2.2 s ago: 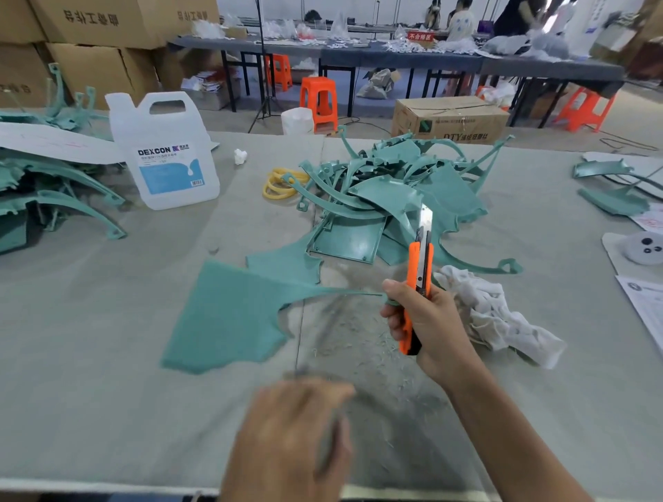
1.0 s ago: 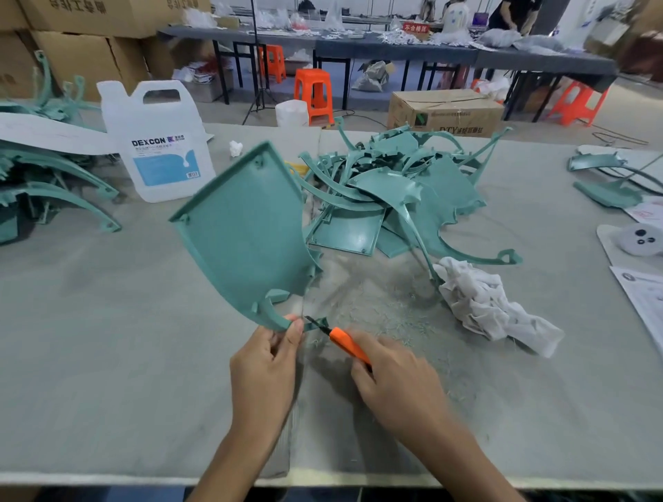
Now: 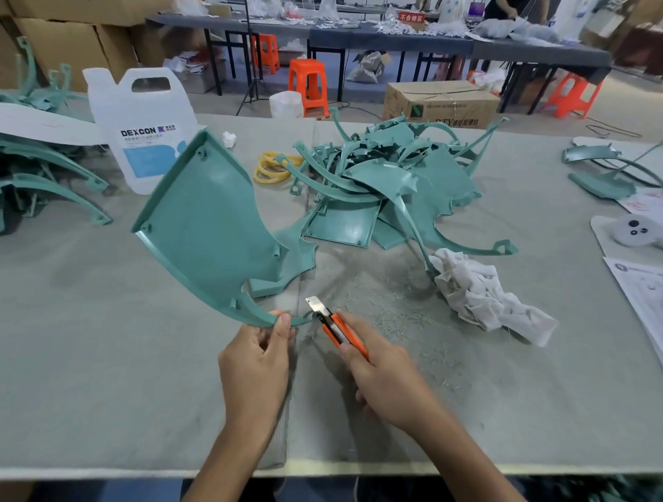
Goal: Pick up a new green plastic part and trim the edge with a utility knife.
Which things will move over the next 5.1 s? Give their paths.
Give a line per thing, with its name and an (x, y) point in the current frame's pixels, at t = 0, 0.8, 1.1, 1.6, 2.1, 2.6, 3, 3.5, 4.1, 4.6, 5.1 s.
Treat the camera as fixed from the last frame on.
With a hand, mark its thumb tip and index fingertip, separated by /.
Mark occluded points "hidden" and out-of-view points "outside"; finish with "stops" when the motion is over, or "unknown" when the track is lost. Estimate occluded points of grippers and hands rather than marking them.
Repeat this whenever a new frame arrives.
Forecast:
green plastic part: (207, 228) (212, 229) (213, 229) (226, 228) (191, 225) (190, 327) (185, 327) (273, 282) (279, 288) (282, 278) (282, 283)
orange utility knife: (342, 331) (345, 331) (347, 328) (342, 336) (357, 331) (379, 303) (385, 286) (402, 277) (333, 302) (375, 283) (400, 279)
left hand: (282, 314)/(285, 321) (281, 314)/(286, 324) (283, 314)/(287, 328) (284, 314)/(291, 330) (284, 312)/(289, 318) (294, 312)/(301, 330) (307, 323)/(293, 284) (278, 310)/(293, 267) (291, 299)/(292, 272) (289, 284)/(289, 260) (294, 292)/(289, 264)
right hand: (342, 341)/(336, 303) (345, 339)/(336, 304) (350, 336)/(340, 305) (347, 342)/(342, 308) (353, 336)/(344, 315) (345, 300)/(353, 308) (357, 276)/(364, 286) (388, 250)/(381, 271) (335, 312)/(327, 302) (376, 288)/(373, 288) (400, 284)/(402, 287)

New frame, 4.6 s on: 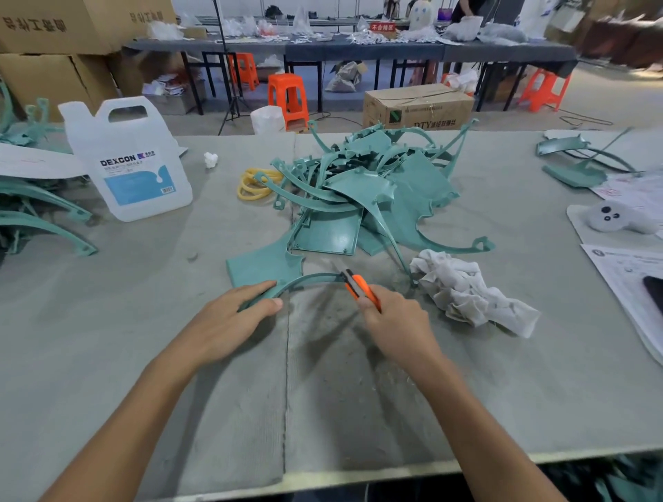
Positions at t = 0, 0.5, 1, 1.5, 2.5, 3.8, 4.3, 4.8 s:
green plastic part: (269, 293) (270, 298) (270, 304) (271, 297) (255, 295) (264, 284) (266, 280) (264, 287)
orange utility knife: (362, 290) (385, 283) (336, 289) (391, 280) (316, 284) (288, 312) (290, 307) (350, 257)
left hand: (276, 298)/(276, 274) (282, 306)/(277, 278) (288, 316)/(260, 299) (285, 307)/(261, 302) (273, 307)/(248, 301) (239, 311)/(243, 288) (237, 311)/(241, 287) (241, 317)/(239, 288)
right hand: (363, 295)/(360, 294) (385, 289)/(388, 291) (340, 287)/(330, 276) (397, 284)/(393, 276) (292, 279)/(302, 273) (288, 324)/(295, 321) (291, 314)/(300, 316) (346, 259)/(357, 268)

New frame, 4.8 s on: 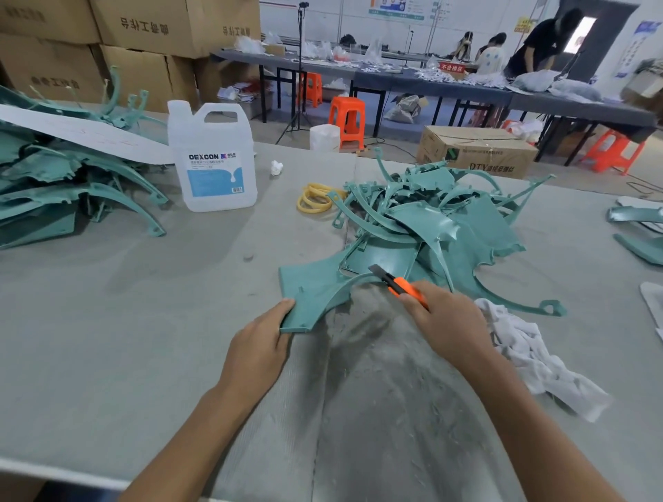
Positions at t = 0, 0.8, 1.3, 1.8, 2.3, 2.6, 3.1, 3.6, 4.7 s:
green plastic part: (314, 302) (310, 308) (312, 301) (303, 308) (324, 311) (327, 319) (319, 323) (297, 291) (306, 289)
orange utility knife: (406, 291) (368, 307) (364, 313) (332, 324) (407, 307) (381, 322) (375, 291) (350, 356) (376, 352)
left hand: (287, 327)/(289, 298) (287, 327)/(289, 299) (290, 317)/(290, 296) (291, 317)/(291, 298) (293, 335)/(296, 302) (306, 347)/(299, 297) (301, 325)/(299, 347) (271, 284)/(279, 308) (272, 286)/(288, 301)
right hand: (403, 292)/(411, 303) (366, 309)/(363, 301) (361, 325)/(356, 306) (333, 338)/(329, 314) (395, 290)/(397, 292) (358, 325)/(367, 307) (360, 305)/(361, 297) (349, 362)/(346, 351) (373, 369)/(365, 354)

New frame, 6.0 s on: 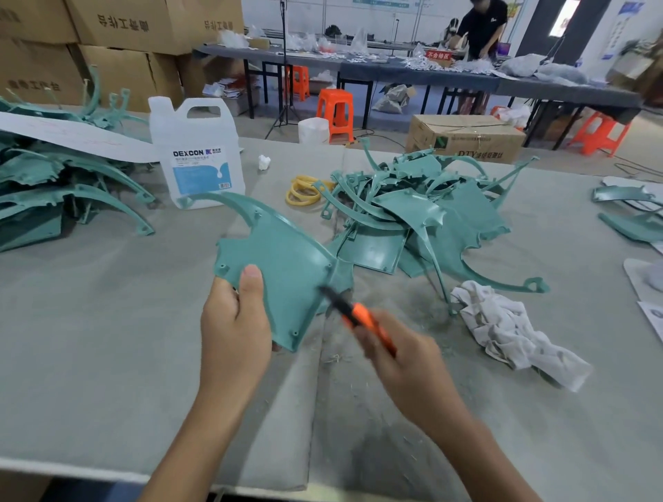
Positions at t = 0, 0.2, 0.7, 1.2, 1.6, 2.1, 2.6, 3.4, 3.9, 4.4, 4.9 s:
green plastic part: (285, 271) (300, 282) (314, 288) (277, 300) (269, 297) (248, 290) (249, 278) (291, 298) (320, 335) (302, 336) (304, 344)
orange utility knife: (365, 320) (400, 293) (381, 321) (370, 341) (381, 349) (367, 376) (361, 354) (404, 337) (394, 363) (374, 355) (384, 312)
left hand: (249, 266)/(258, 289) (264, 274)/(278, 295) (309, 310)/(317, 286) (327, 325)/(241, 249) (325, 312)/(239, 253) (310, 295)/(193, 249) (299, 278)/(190, 232) (348, 308)/(263, 256) (308, 288)/(281, 270) (304, 298)/(292, 287) (308, 308)/(313, 299)
right hand: (362, 327)/(359, 330) (391, 285)/(384, 294) (346, 308)/(340, 300) (346, 308)/(326, 319) (355, 324)/(338, 317) (359, 364)/(349, 345) (355, 360)/(348, 346) (345, 342)/(366, 321) (372, 340)/(365, 363) (371, 360)/(366, 372) (378, 315)/(380, 329)

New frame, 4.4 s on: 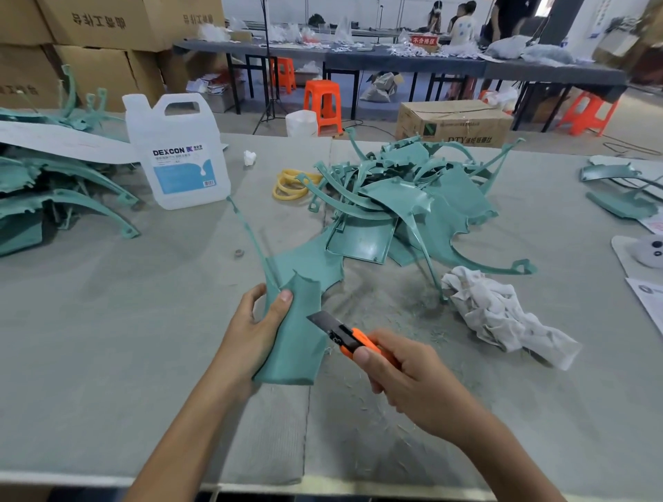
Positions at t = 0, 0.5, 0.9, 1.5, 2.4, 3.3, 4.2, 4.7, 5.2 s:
green plastic part: (292, 331) (294, 339) (286, 338) (282, 339) (311, 368) (278, 335) (275, 348) (278, 348) (271, 348)
orange utility knife: (363, 346) (372, 302) (345, 341) (360, 309) (374, 307) (382, 325) (385, 330) (384, 328) (392, 321)
left hand: (291, 293)/(280, 283) (296, 303)/(301, 294) (293, 289)/(291, 286) (289, 298)/(301, 291) (312, 309)/(303, 284) (275, 326)/(293, 310) (271, 343)/(290, 325) (281, 350)/(290, 325) (267, 341)/(280, 322)
right hand: (359, 351)/(356, 363) (365, 306)/(369, 320) (344, 351)/(348, 364) (355, 315)/(359, 332) (361, 304)/(354, 313) (388, 326)/(381, 342) (378, 340)/(395, 349) (380, 339)/(399, 346) (386, 328)/(401, 339)

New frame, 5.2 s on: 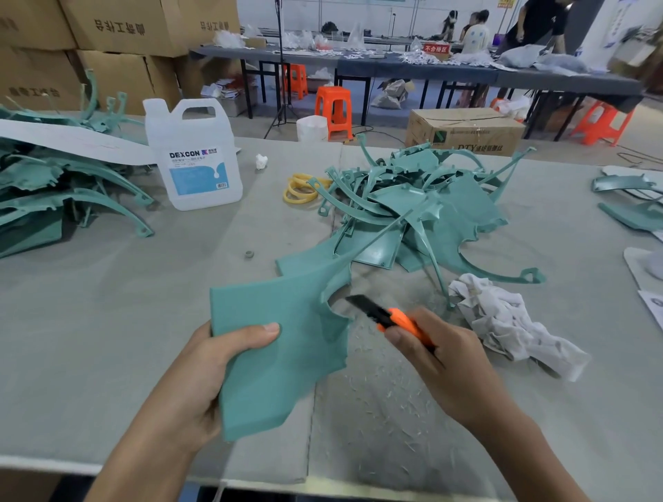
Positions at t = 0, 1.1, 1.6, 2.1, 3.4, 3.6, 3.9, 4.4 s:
green plastic part: (280, 347) (276, 373) (284, 363) (290, 364) (278, 374) (259, 371) (264, 366) (268, 376)
orange utility knife: (399, 324) (390, 340) (388, 341) (387, 329) (383, 327) (413, 334) (460, 358) (460, 358)
white cloth rag: (514, 325) (514, 325) (514, 325) (514, 325) (514, 325) (514, 325) (510, 311) (488, 269)
left hand: (277, 340)/(289, 322) (267, 376)/(295, 351) (284, 364)/(299, 337) (293, 359)/(309, 337) (280, 378)/(287, 352) (265, 370)/(268, 348) (259, 353)/(272, 349) (275, 370)/(267, 358)
right hand: (393, 330)/(407, 342) (377, 352)/(399, 356) (378, 355)/(408, 361) (375, 341)/(406, 353) (378, 338)/(381, 334) (408, 334)/(410, 327) (462, 316)/(467, 317) (498, 287)/(496, 282)

